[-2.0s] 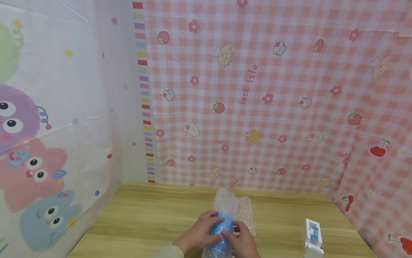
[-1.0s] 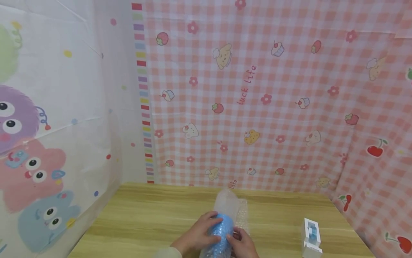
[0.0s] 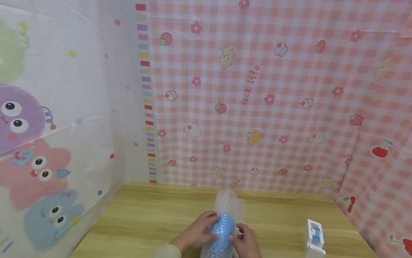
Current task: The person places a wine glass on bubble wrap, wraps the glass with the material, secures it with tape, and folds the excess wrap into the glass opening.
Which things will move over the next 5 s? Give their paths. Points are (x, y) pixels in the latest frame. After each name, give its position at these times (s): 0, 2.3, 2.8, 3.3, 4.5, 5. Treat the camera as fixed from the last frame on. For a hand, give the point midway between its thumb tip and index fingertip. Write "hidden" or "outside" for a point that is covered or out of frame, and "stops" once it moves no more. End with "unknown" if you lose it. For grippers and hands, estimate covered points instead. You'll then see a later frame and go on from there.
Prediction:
clear bubble wrap sheet: (227, 220) (223, 221) (222, 221) (223, 221) (218, 218) (216, 218)
left hand: (219, 222) (228, 229) (221, 223) (220, 220) (213, 217) (211, 208)

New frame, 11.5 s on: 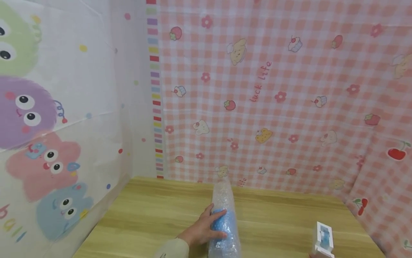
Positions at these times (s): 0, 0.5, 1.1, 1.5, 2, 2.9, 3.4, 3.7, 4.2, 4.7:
blue wine glass: (223, 228) (224, 228) (224, 228) (224, 227) (224, 227) (221, 226) (222, 227) (221, 227) (223, 220) (223, 215)
clear bubble wrap sheet: (224, 219) (225, 219) (225, 219) (225, 218) (225, 218) (221, 218) (222, 218) (222, 219) (223, 213) (224, 205)
strip of clear tape: hidden (274, 229) (230, 218) (227, 221) hidden hidden hidden hidden hidden hidden
left hand: (225, 218) (226, 218) (227, 218) (227, 218) (227, 219) (215, 214) (214, 211) (212, 210) (217, 202) (218, 193)

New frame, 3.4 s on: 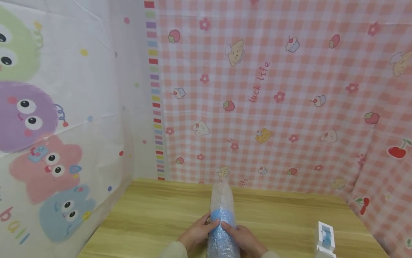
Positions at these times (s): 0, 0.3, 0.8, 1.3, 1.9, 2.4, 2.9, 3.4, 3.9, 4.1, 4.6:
blue wine glass: (223, 227) (222, 227) (224, 221) (224, 215) (227, 213) (230, 214) (230, 219) stops
clear bubble wrap sheet: (223, 219) (223, 219) (224, 213) (225, 206) (230, 205) (231, 205) (230, 207) stops
left hand: (215, 212) (213, 211) (218, 203) (219, 194) (224, 193) (224, 188) (227, 192) (224, 186) (228, 197) stops
right hand: (224, 222) (225, 222) (221, 215) (224, 208) (233, 189) (231, 189) (229, 191) (230, 194) (236, 196) (237, 196) (235, 193)

